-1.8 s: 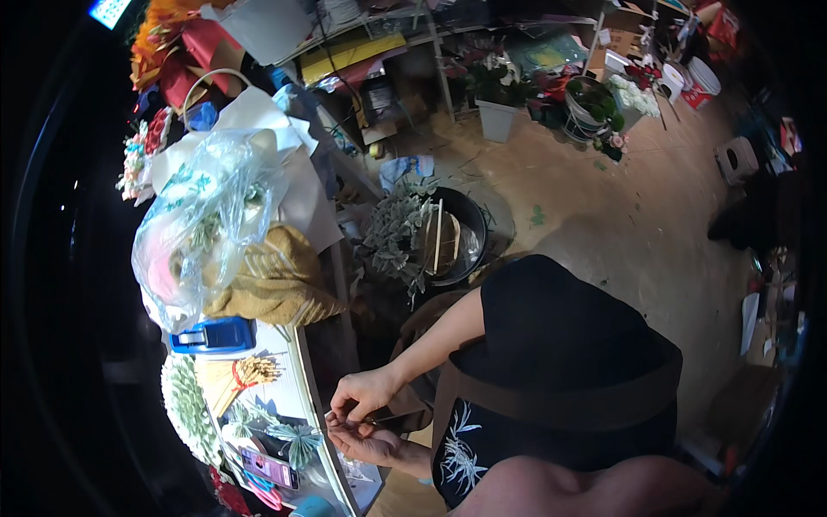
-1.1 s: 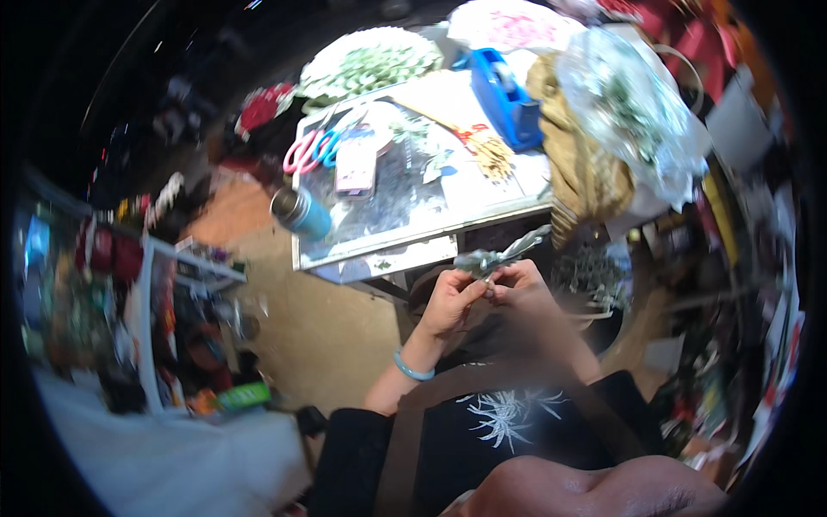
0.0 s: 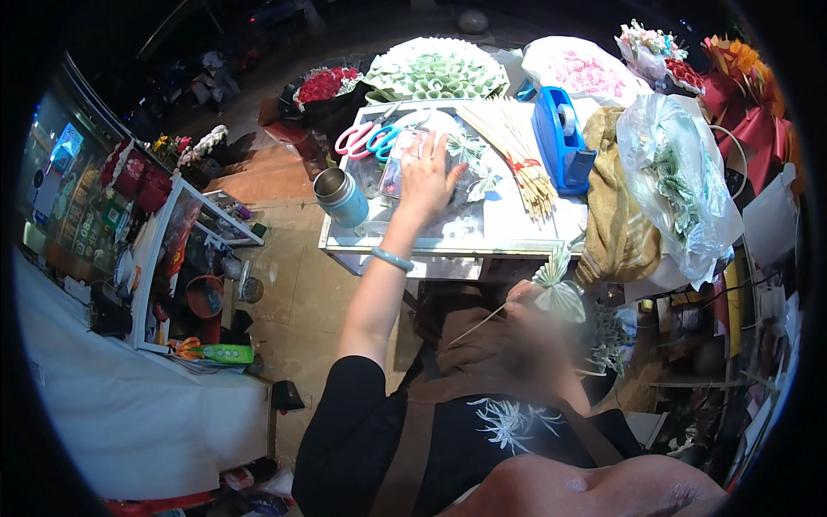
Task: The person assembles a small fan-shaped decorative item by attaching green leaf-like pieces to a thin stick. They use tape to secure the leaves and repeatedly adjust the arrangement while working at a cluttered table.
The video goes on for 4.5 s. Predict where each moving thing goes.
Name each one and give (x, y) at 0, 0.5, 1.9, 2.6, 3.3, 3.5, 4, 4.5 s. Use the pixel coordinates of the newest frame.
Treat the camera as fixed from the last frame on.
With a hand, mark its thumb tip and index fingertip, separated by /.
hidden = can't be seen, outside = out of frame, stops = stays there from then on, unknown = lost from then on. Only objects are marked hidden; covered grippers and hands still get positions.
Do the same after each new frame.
green pleated paper butterfly on a stick: (553, 286) (544, 277) (531, 239) (536, 235) (528, 241) (519, 246) (517, 249) (500, 259)
left hand: (464, 167)/(441, 137) (512, 274)/(516, 264) (508, 269)/(507, 260) (504, 274)/(507, 275) (505, 276)/(509, 261) (503, 275)/(508, 264) (506, 277)/(510, 265) (496, 266)/(496, 252)
right hand: (504, 309)/(512, 305) (500, 278)/(503, 273) (533, 256)/(541, 238) (545, 245)/(545, 241) (538, 250)/(537, 243) (530, 255)/(527, 248) (528, 258)/(527, 250) (510, 273)/(511, 263)

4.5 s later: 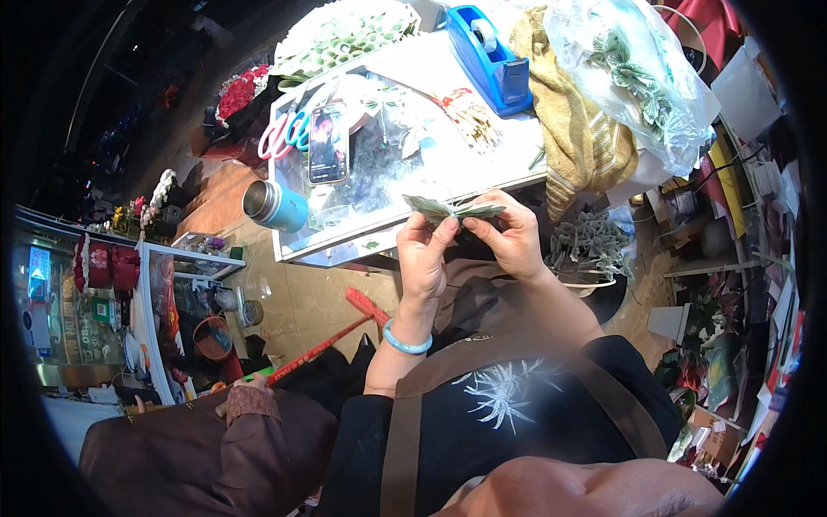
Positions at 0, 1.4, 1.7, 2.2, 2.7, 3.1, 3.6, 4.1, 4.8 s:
green pleated paper butterfly on a stick: (454, 212) (663, 228) (650, 228) (639, 224) (619, 237) (597, 233) (485, 225) (466, 218) (452, 219)
left hand: (451, 222)/(447, 205) (446, 233)/(450, 222) stops
right hand: (469, 224)/(466, 213) (666, 239)/(665, 236) (652, 242)/(652, 237) (643, 237)/(642, 232) (624, 244)/(623, 247) (607, 243)/(607, 240) (508, 231)/(504, 223) (486, 224)/(484, 221) (470, 224)/(470, 225)

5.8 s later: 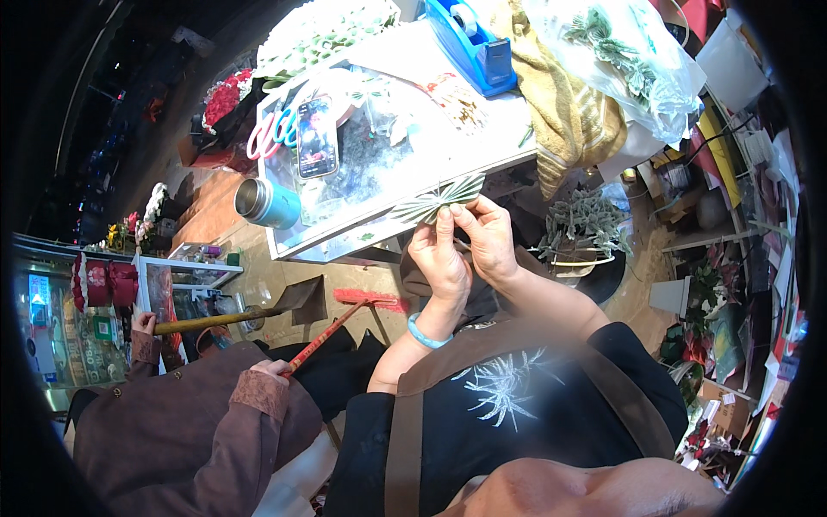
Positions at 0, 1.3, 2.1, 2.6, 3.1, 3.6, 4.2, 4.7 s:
green pleated paper butterfly on a stick: (439, 202) (439, 197) (442, 198) (438, 200) (442, 198) (399, 188) stops
left hand: (443, 214)/(445, 203) (432, 203)/(429, 195) (441, 206)/(438, 197) (443, 206)/(436, 197) (443, 208)/(440, 199) (405, 203)/(409, 197) (426, 208)/(427, 199) (439, 213)/(440, 207)
right hand: (454, 208)/(450, 208) (461, 195)/(455, 189) (460, 194)/(453, 187) (457, 196)/(451, 189) (459, 192)/(454, 181) (446, 232)/(438, 230) (448, 226)/(445, 229) (451, 223)/(447, 226)

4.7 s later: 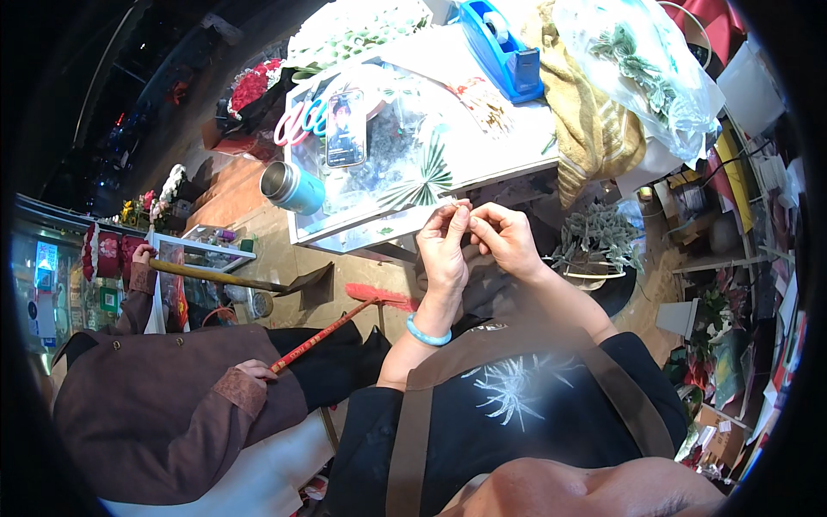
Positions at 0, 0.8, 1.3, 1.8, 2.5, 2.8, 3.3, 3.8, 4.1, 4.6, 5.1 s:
green pleated paper butterfly on a stick: (424, 182) (634, 185) (654, 225) (626, 254) hidden hidden hidden hidden hidden hidden hidden
green pleated paper butterfly: (428, 125) (428, 125) (428, 125) (428, 125) (428, 125) (428, 125) (428, 125) (426, 86) (403, 81) (404, 48) (405, 49)
left hand: (461, 211)/(462, 205) (456, 212)/(456, 197) (453, 212)/(458, 200) (460, 213)/(467, 202) (468, 215)/(473, 204) (471, 216)/(477, 204) (443, 189)/(445, 177) (434, 111)/(425, 101) (410, 89)/(416, 88) (396, 51)/(405, 58) (395, 57)/(408, 63)
right hand: (471, 222)/(467, 224) (605, 221)/(608, 216) (635, 243)/(638, 239) (607, 261)/(607, 260) (599, 233)/(605, 245) (528, 169)/(529, 156) (467, 105)/(465, 99) (468, 103)/(464, 94) (449, 104)/(448, 89) (422, 46)/(421, 50) (423, 53)/(424, 59)

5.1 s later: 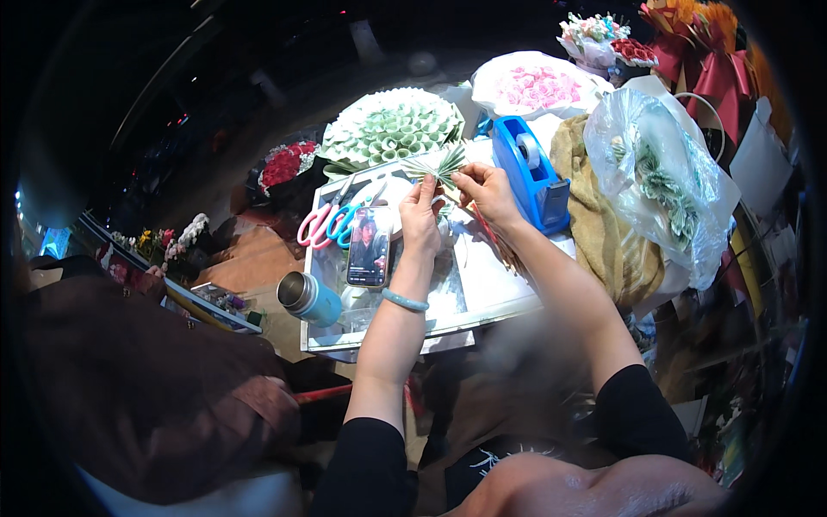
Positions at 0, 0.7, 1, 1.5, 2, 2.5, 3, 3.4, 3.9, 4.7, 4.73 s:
green pleated paper butterfly: (437, 169) (439, 171) (438, 174) (430, 169) (478, 189) (480, 190) (482, 189) (479, 187) (475, 180) (437, 168) (437, 168)
left hand: (426, 176)/(438, 183) (439, 181)/(449, 188) (444, 184)/(454, 190) (435, 180)/(447, 179) (472, 203)/(486, 205) (475, 203)/(487, 208) (477, 203)/(490, 209) (474, 198)/(485, 199) (452, 184)/(458, 182) (435, 177)/(442, 177) (439, 177)/(444, 176)
right hand: (454, 176)/(454, 182) (454, 182)/(456, 191) (454, 185)/(457, 193) (465, 167)/(464, 174) (504, 151)/(460, 139) (497, 146)/(471, 137) (498, 145)/(475, 139) (502, 142)/(473, 138) (416, 210)/(405, 196) (411, 207)/(406, 191) (424, 202)/(421, 189)

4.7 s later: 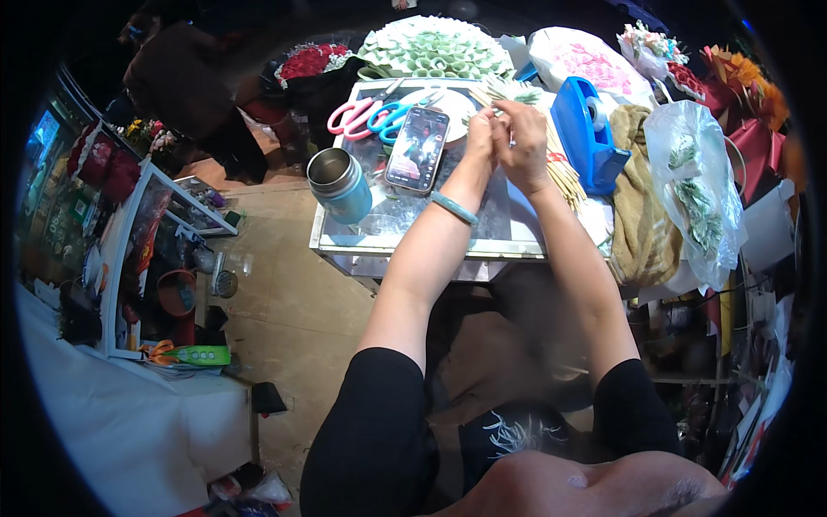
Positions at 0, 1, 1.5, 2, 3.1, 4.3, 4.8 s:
green pleated paper butterfly: (513, 94) (528, 78) (536, 68) (511, 68) (533, 87) (577, 117) (571, 118)
thin wooden skewer: hidden hidden hidden hidden hidden (573, 209) (629, 248)
left hand: (505, 105)/(508, 106) (517, 113)/(523, 113) (528, 118)/(529, 113) (524, 116)/(526, 116) (535, 132)/(539, 132) (560, 156)/(562, 161) (555, 155)/(557, 161)
right hand: (495, 120)/(497, 106) (512, 128)/(510, 131) (528, 130)/(525, 127) (560, 152)/(563, 148) (560, 170)/(560, 164) (584, 246)/(578, 227) (585, 293)/(584, 286)

